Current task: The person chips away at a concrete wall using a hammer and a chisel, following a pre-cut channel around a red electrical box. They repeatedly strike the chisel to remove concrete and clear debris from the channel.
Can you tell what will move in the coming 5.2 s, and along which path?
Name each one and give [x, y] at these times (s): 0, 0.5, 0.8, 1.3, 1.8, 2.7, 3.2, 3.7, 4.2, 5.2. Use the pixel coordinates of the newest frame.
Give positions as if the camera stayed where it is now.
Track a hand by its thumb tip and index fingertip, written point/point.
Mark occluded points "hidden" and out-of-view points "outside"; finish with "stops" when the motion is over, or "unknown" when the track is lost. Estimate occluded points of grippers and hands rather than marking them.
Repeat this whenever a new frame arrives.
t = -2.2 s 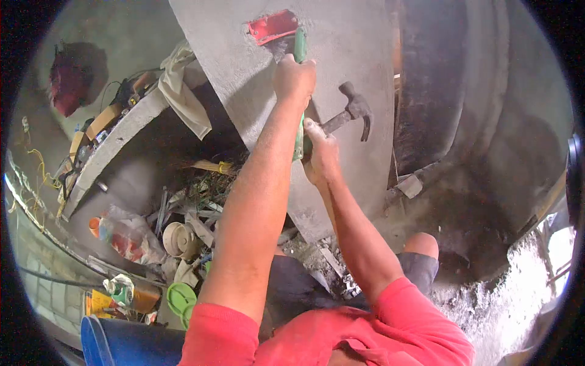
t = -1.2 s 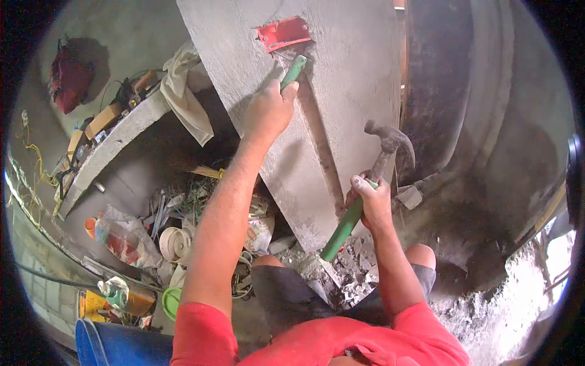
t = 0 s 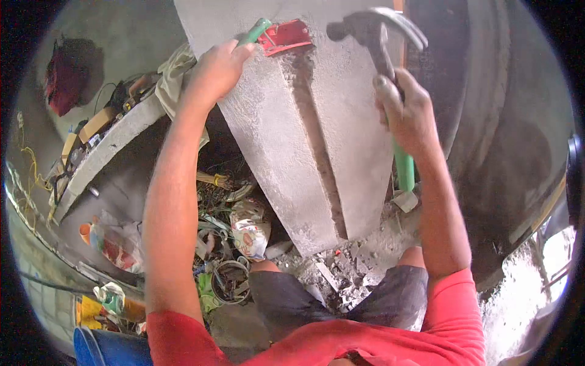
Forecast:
claw hammer with green handle: [388, 78] [372, 45] [382, 53] [419, 102] [414, 214] [410, 214] [398, 137] [345, 55] [354, 100] [334, 53]
chisel with long green handle: [243, 43] [251, 29] [252, 35] [193, 103] [279, 95] [259, 183] [253, 68] [272, 59] [260, 128] [259, 62]
left hand: [257, 43]/[236, 53] [255, 34]/[234, 45] [256, 39]/[240, 52] [210, 77]/[209, 79] [281, 98]/[290, 73] [275, 169]/[265, 158] [261, 74]/[250, 72] [268, 62]/[254, 60] [282, 117]/[273, 116] [255, 69]/[246, 71]
right hand: [379, 78]/[381, 85] outside outside [407, 100]/[404, 101] [418, 196]/[411, 202] [407, 196]/[406, 196] [391, 142]/[392, 143] [338, 61]/[354, 58] [351, 105]/[364, 102] [330, 49]/[345, 39]

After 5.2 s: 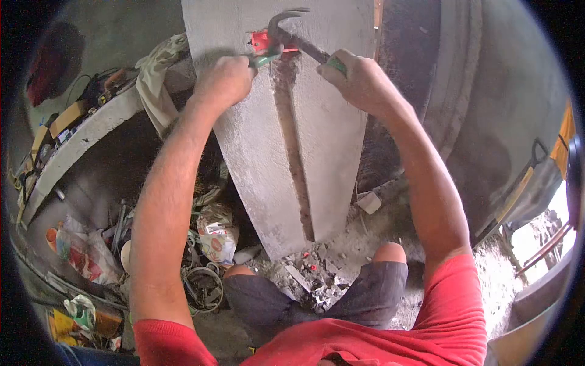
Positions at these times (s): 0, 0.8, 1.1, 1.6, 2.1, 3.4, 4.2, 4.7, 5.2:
claw hammer with green handle: [327, 60] [333, 67] [368, 157] [388, 236] [405, 155] [352, 51] [359, 60] [369, 44] [369, 74]
chisel with long green handle: [253, 62] [259, 67] [266, 175] [236, 256] [214, 187] [256, 63] [254, 75] [247, 78] [254, 106]
left hand: [249, 68]/[239, 69] [251, 78]/[245, 79] [273, 180]/[263, 173] [243, 256]/[234, 248] [217, 187]/[213, 176] [256, 66]/[244, 64] [256, 76]/[247, 75] [250, 82]/[240, 79] [258, 112]/[248, 106]
right hand: [326, 57]/[336, 50] [328, 71]/[339, 65] [362, 159]/[369, 160] [385, 222]/[382, 225] [394, 159]/[397, 156] [338, 51]/[348, 46] [347, 63]/[355, 60] [352, 50]/[366, 51] [352, 83]/[369, 80]

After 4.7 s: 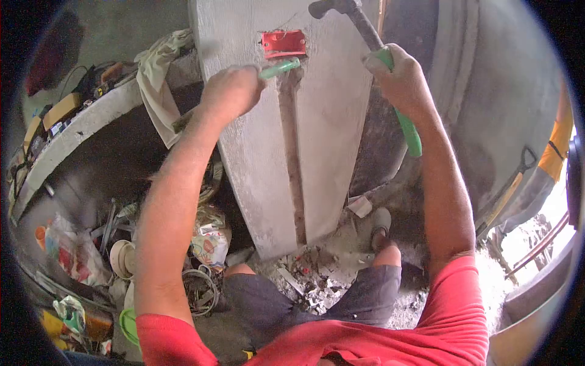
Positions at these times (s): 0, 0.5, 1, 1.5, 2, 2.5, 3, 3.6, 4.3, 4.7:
claw hammer with green handle: [380, 53] [378, 81] [369, 75] [369, 66] [367, 109] [382, 69] [365, 107] [379, 99] [423, 198] [394, 200]
chisel with long green handle: [256, 77] [260, 106] [259, 105] [259, 104] [279, 180] [262, 88] [272, 95] [269, 83] [281, 128] [348, 173]
left hand: [259, 80]/[248, 77] [264, 111]/[254, 105] [265, 109]/[254, 106] [264, 107]/[254, 103] [282, 173]/[277, 169] [268, 89]/[255, 88] [279, 96]/[266, 90] [276, 87]/[264, 80] [291, 135]/[277, 134] [348, 177]/[345, 173]
right hand: [365, 57]/[376, 59] [364, 88]/[377, 86] [347, 77]/[356, 78] [347, 64]/[358, 69] [360, 113]/[371, 113] [365, 70]/[377, 76] [356, 109]/[364, 107] [364, 98]/[368, 98] [415, 194]/[422, 196] [382, 195]/[388, 192]

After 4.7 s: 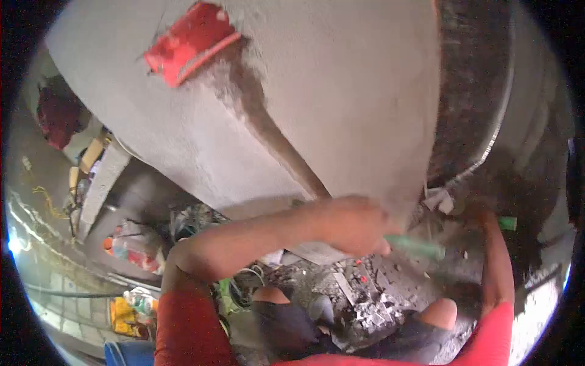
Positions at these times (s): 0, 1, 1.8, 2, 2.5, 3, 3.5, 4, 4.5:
claw hammer with green handle: [475, 221] outside hidden outside [229, 268] [268, 222] outside [298, 237] [249, 144]
chisel with long green handle: [388, 240] [231, 311] [172, 181] [151, 163] [169, 171] [224, 201] [183, 173] [179, 166] [182, 163]
left hand: [383, 254]/[386, 235] [236, 321]/[231, 311] [160, 189]/[166, 203] [139, 160]/[153, 183] [153, 171]/[174, 193] [219, 207]/[222, 214] [177, 179]/[173, 193] [170, 175]/[172, 191] [171, 161]/[184, 184]
right hand: [462, 211]/[470, 206] [460, 364]/outside unknown

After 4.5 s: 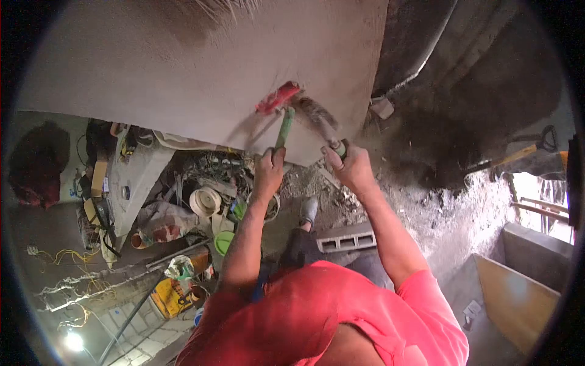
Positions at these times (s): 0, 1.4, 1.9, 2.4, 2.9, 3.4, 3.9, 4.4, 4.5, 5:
claw hammer with green handle: [334, 142] [375, 163] [331, 133] [365, 162] [332, 145] [344, 142] [374, 171] [342, 151] [350, 158] [366, 168]
chisel with long green handle: [280, 144] [288, 139] [283, 140] [288, 142] [284, 139] [296, 144] [294, 142] [286, 141] stops
left hand: [283, 146]/[278, 151] [293, 142]/[286, 148] [285, 144]/[281, 151] [292, 148]/[283, 151] [285, 142]/[283, 149] [296, 149]/[295, 157] [296, 142]/[289, 152] [287, 140]/[283, 146] [288, 140]/[285, 147] [289, 145]/[288, 150]
right hand: [326, 148]/[338, 142] [371, 170]/[373, 174] [330, 142]/[337, 140] [355, 170]/[355, 161] [330, 155]/[343, 150] [334, 148]/[349, 146] [365, 182]/[373, 182] [332, 156]/[342, 147] [337, 168]/[348, 157] [344, 172]/[342, 159]

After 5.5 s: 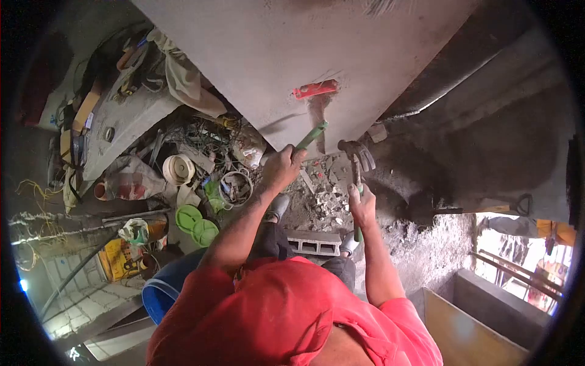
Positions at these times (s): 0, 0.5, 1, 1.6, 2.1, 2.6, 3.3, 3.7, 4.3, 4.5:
claw hammer with green handle: [357, 181] [370, 183] [369, 178] [358, 139] [330, 168] [344, 212] [381, 212] [343, 154] [388, 159] [338, 149]
chisel with long green handle: [301, 146] [307, 132] [308, 130] [307, 133] [295, 161] [276, 179] [304, 141] [305, 133] [303, 129] [300, 126]
left hand: [304, 150]/[292, 155] [311, 137]/[300, 142] [306, 133]/[299, 142] [313, 137]/[303, 139] [291, 164]/[287, 169] [277, 184]/[274, 184] [307, 147]/[297, 146] [309, 138]/[298, 141] [307, 139]/[298, 142] [301, 133]/[295, 143]
right hand: [351, 183]/[355, 187] [350, 183]/[356, 172] [345, 166]/[347, 156] [349, 147]/[358, 143] [326, 176]/[338, 176] [341, 220]/[348, 218] [378, 217]/[366, 219] [343, 159]/[336, 165] [373, 168]/[370, 163] [333, 156]/[339, 160]

